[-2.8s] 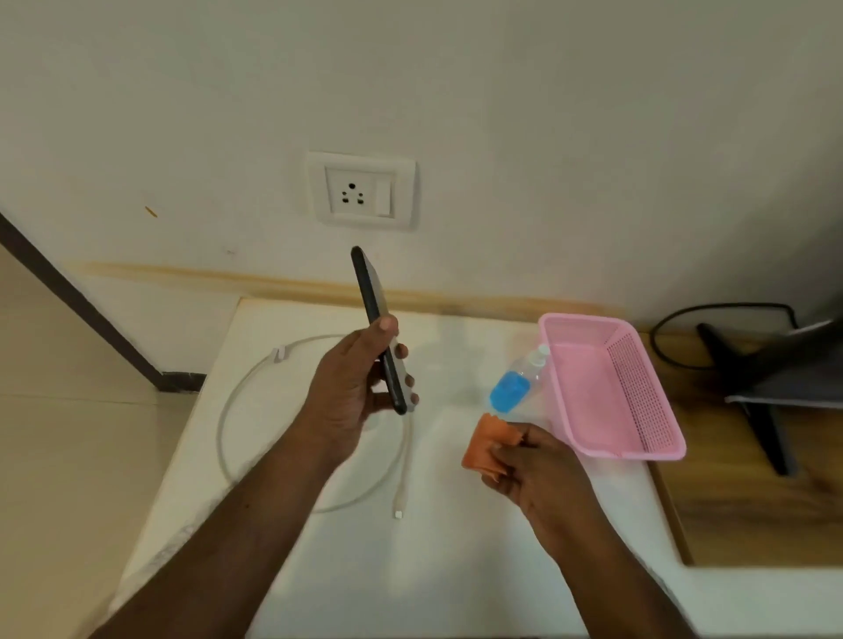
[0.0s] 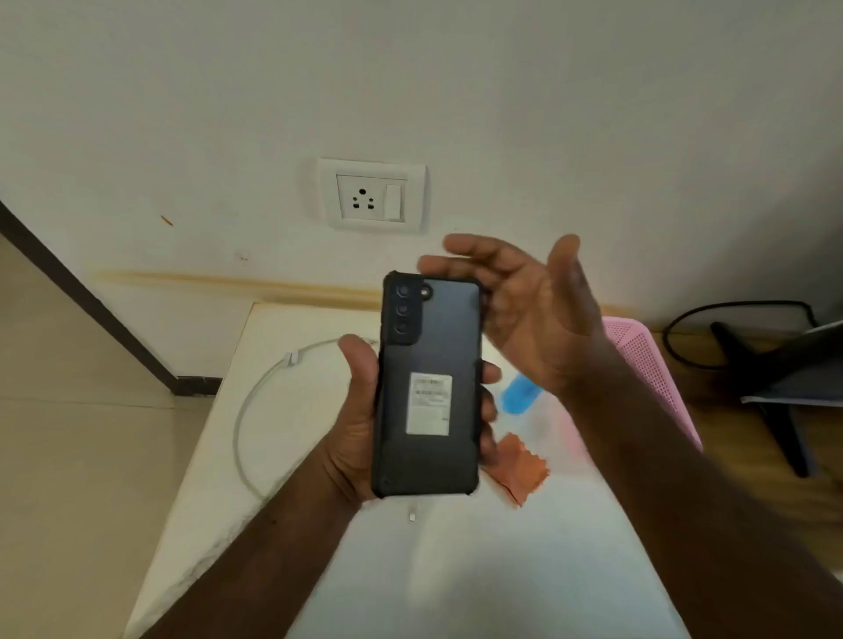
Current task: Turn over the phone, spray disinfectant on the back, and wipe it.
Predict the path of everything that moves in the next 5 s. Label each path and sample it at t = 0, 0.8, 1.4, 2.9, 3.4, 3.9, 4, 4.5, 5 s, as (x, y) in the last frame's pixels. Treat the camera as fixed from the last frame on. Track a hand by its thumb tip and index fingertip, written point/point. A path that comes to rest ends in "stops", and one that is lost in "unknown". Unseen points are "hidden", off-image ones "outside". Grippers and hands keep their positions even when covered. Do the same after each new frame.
black smartphone: (428, 385) (409, 359) (402, 355) (418, 369) (410, 364) (408, 360) (407, 360) (404, 355) (404, 352)
small spray bottle with blue liquid: (522, 393) (524, 379) (526, 409) (522, 354) (566, 354) (529, 355) stops
left hand: (386, 350)/(497, 372) (359, 325)/(466, 352) (345, 312)/(451, 345) (377, 328)/(468, 363) (363, 318)/(462, 356) (363, 317)/(460, 351) (362, 316)/(460, 350) (353, 311)/(455, 344) (353, 311)/(455, 341)
right hand: (530, 250)/(442, 256) (507, 388)/(539, 358) (506, 402)/(533, 311) (488, 380)/(511, 291) (537, 338)/(591, 307) (515, 356)/(546, 332) (514, 355)/(545, 328) (528, 403)/(554, 387) (510, 453)/(526, 440)

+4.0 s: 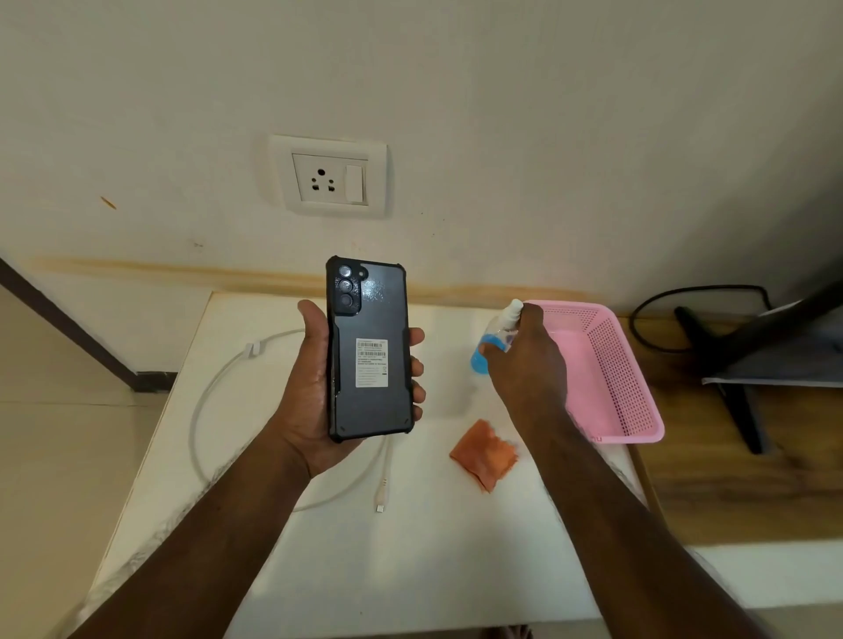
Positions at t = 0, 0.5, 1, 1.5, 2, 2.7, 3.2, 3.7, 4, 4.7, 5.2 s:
black smartphone: (369, 348) (365, 343) (365, 340) (365, 341) (357, 340) (366, 344) (354, 346) (369, 345) (345, 350) (334, 319) (329, 326)
orange cloth: (483, 455) (483, 455) (471, 453) (446, 409) (453, 367) (365, 245) (332, 300) (348, 222) (307, 303) (328, 342) (353, 386)
left hand: (318, 302)/(424, 337) (309, 297)/(419, 331) (310, 297)/(419, 328) (310, 297)/(412, 314) (303, 295)/(413, 330) (318, 301)/(418, 333) (306, 306)/(391, 309) (329, 304)/(411, 315) (293, 300)/(382, 305) (278, 292)/(372, 295) (268, 294)/(361, 288)
right hand: (484, 342)/(514, 314) (496, 389)/(521, 373) (480, 440)/(497, 427) (456, 411)/(458, 395) (464, 364)/(479, 334) (391, 245)/(388, 240) (362, 344)/(340, 297) (388, 263)/(369, 214) (332, 342)/(316, 305) (363, 405)/(338, 350) (388, 440)/(358, 389)

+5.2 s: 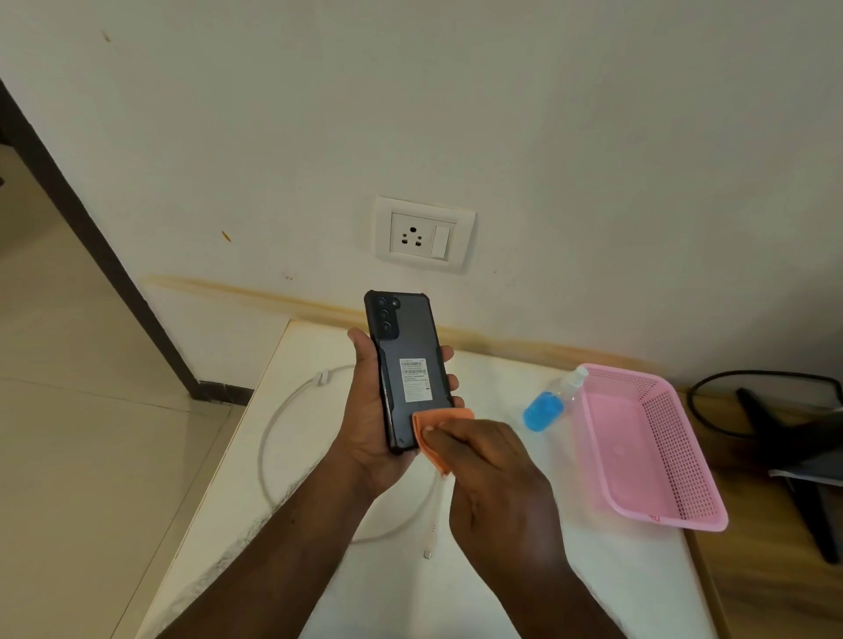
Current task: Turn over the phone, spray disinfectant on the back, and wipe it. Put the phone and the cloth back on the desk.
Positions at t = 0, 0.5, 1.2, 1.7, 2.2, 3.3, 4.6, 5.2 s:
black smartphone: (410, 370) (424, 378) (415, 371) (411, 372) (411, 375) (523, 478) (498, 487) (498, 487)
orange cloth: (437, 432) (439, 384) (408, 403) (459, 434) (434, 449) (608, 466) (570, 516) (574, 524)
left hand: (362, 336)/(442, 339) (380, 341)/(460, 351) (371, 337)/(447, 349) (370, 333)/(450, 344) (369, 336)/(446, 351) (560, 487)/(490, 452) (508, 563)/(445, 499) (448, 510)/(413, 486)
right hand: (452, 487)/(432, 434) (448, 442)/(438, 386) (420, 441)/(401, 395) (483, 454)/(456, 417) (448, 469)/(421, 430) (610, 444)/(622, 452) (567, 517)/(560, 498) (579, 520)/(587, 523)

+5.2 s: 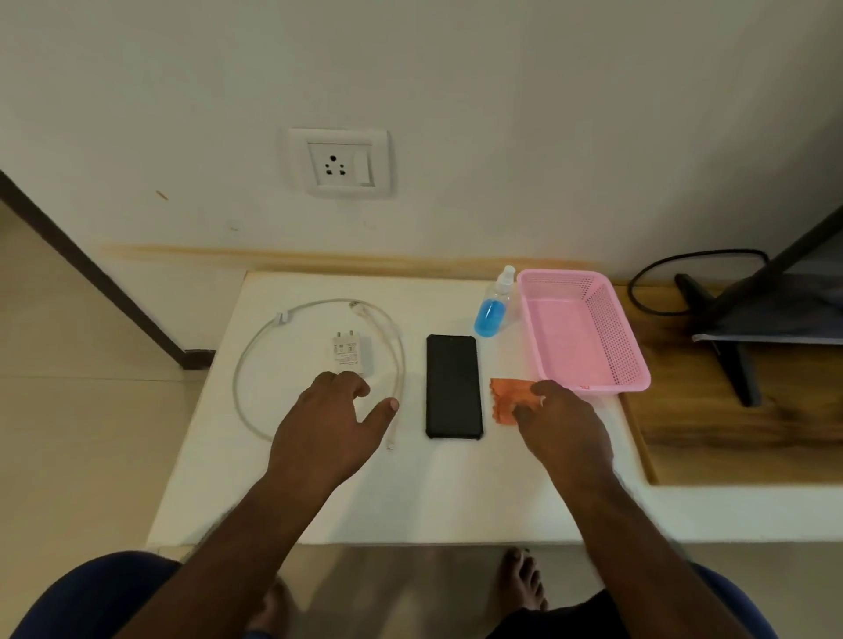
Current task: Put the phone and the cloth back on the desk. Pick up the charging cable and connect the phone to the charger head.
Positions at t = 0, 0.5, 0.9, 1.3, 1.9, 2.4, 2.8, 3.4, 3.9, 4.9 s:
clear bottle cap: hidden hidden hidden hidden (385, 331) (435, 273) (530, 247) (519, 254) (525, 251) (508, 269)
left hand: (392, 398)/(365, 388) (356, 359)/(330, 345) (360, 362)/(337, 337) (361, 363)/(338, 337) (363, 361)/(338, 336) (364, 360)/(343, 338) (367, 359)/(337, 339) (366, 360)/(337, 341) (366, 359)/(336, 341) (511, 303)/(486, 280)
right hand: (516, 397)/(524, 399) (439, 368)/(439, 367) (389, 359)/(403, 355) (398, 354)/(412, 355) (379, 329)/(394, 317) (423, 278)/(425, 264) (528, 256)/(522, 234) (515, 261)/(509, 239) (516, 259)/(522, 233) (507, 275)/(500, 256)

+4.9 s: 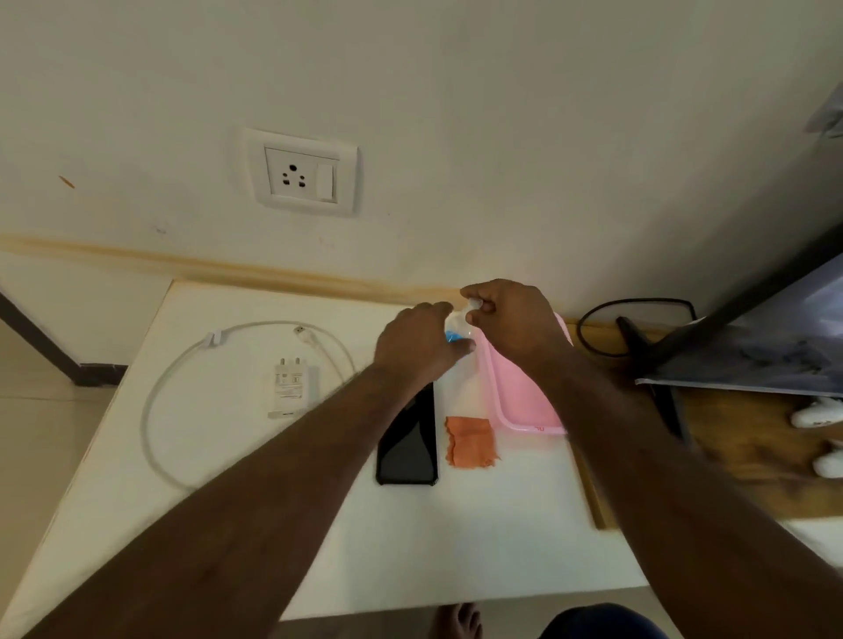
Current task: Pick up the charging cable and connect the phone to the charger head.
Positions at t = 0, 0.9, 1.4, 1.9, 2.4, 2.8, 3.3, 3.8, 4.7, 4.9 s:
white charging cable: (144, 418) (144, 418) (144, 418) (144, 418) (144, 418) (144, 418) (144, 418) (187, 498) (135, 411) (130, 424)
white charger head: (288, 389) (288, 389) (288, 389) (288, 389) (288, 389) (292, 394) (262, 358) (242, 347) (246, 402) (242, 404)
clear bottle cap: (473, 304) (475, 304) (490, 302) stops
left hand: (473, 340)/(447, 312) (482, 336)/(460, 327) (423, 354)/(404, 333) (314, 396)/(291, 375) (315, 413)/(296, 364) (301, 415)/(282, 371) (299, 367)/(250, 342) (266, 372)/(240, 319) (234, 430)/(247, 379) (240, 434)/(249, 375)
right hand: (472, 311)/(465, 290) (471, 314)/(469, 289) (475, 317)/(486, 284) (466, 325)/(488, 291) (318, 468)/(346, 450) (311, 468)/(341, 441) (320, 358)/(333, 349) (313, 367)/(314, 370) (326, 470)/(341, 461) (354, 422)/(371, 434)

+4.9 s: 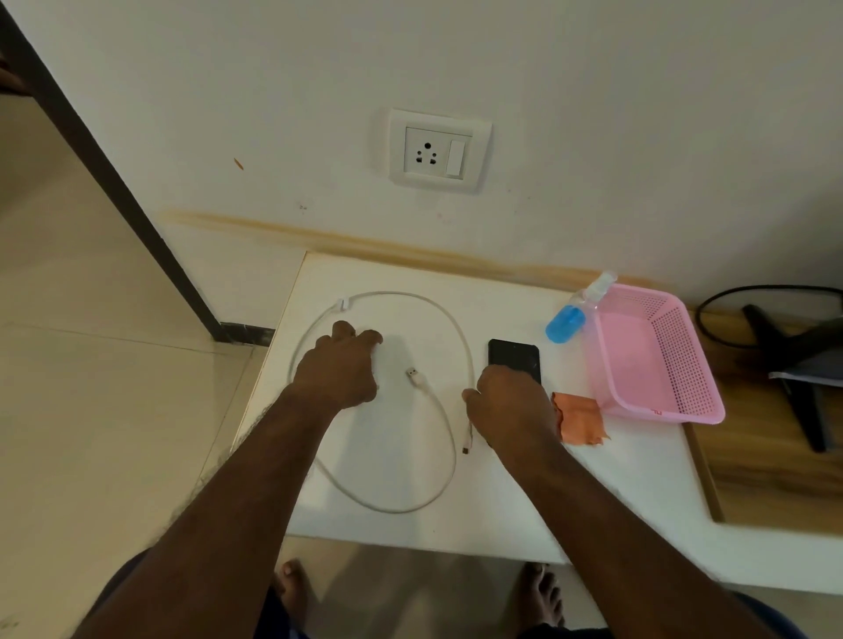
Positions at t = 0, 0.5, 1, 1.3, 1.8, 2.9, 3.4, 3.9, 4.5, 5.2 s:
black smartphone: (515, 362) (515, 362) (515, 362) (515, 362) (515, 389) (538, 291) (533, 296) (534, 292) (546, 292) (576, 298)
white charging cable: (292, 369) (281, 376) (314, 475) (280, 444) (308, 463) (301, 380) (299, 384) (291, 387) (294, 392) (300, 407)
left hand: (369, 388)/(375, 337) (429, 333)/(412, 275) (465, 283)/(449, 286) (408, 255)/(432, 272) (447, 271)/(469, 278) (478, 302)/(486, 321) (476, 301)/(482, 324) (468, 312)/(468, 337) (433, 291)/(408, 344) (400, 367)/(367, 334)
right hand: (468, 387)/(484, 400) (463, 332)/(477, 337) (471, 270)/(470, 255) (528, 391)/(549, 389) (481, 409)/(545, 391) (543, 291)/(531, 286) (539, 297)/(522, 289) (529, 300)/(524, 285) (536, 298)/(531, 285) (555, 308)/(553, 293)

